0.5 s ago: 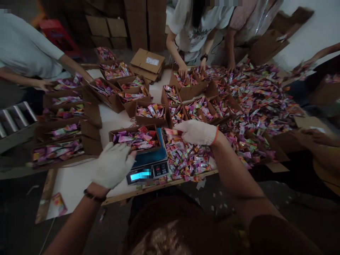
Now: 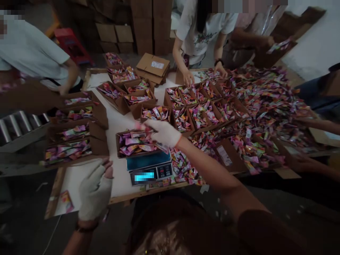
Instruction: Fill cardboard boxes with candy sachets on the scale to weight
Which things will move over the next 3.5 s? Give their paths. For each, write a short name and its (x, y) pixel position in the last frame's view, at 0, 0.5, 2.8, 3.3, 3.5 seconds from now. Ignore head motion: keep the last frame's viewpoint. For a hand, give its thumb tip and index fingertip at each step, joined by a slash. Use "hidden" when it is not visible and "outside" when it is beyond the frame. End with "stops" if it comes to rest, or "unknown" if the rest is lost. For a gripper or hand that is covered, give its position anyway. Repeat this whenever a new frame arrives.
red-pink candy sachet: (140, 127) (142, 134) hidden hidden hidden
red-pink candy sachet: hidden hidden (178, 149) (183, 135) (150, 127)
left hand: (110, 167)/(112, 162) (102, 151)/(100, 151) (98, 183)/(99, 186) (113, 150)/(112, 145) (116, 150)/(113, 146)
right hand: (148, 136)/(143, 130) (193, 150)/(189, 151) (181, 155)/(180, 149) (186, 142)/(186, 144) (158, 136)/(159, 140)

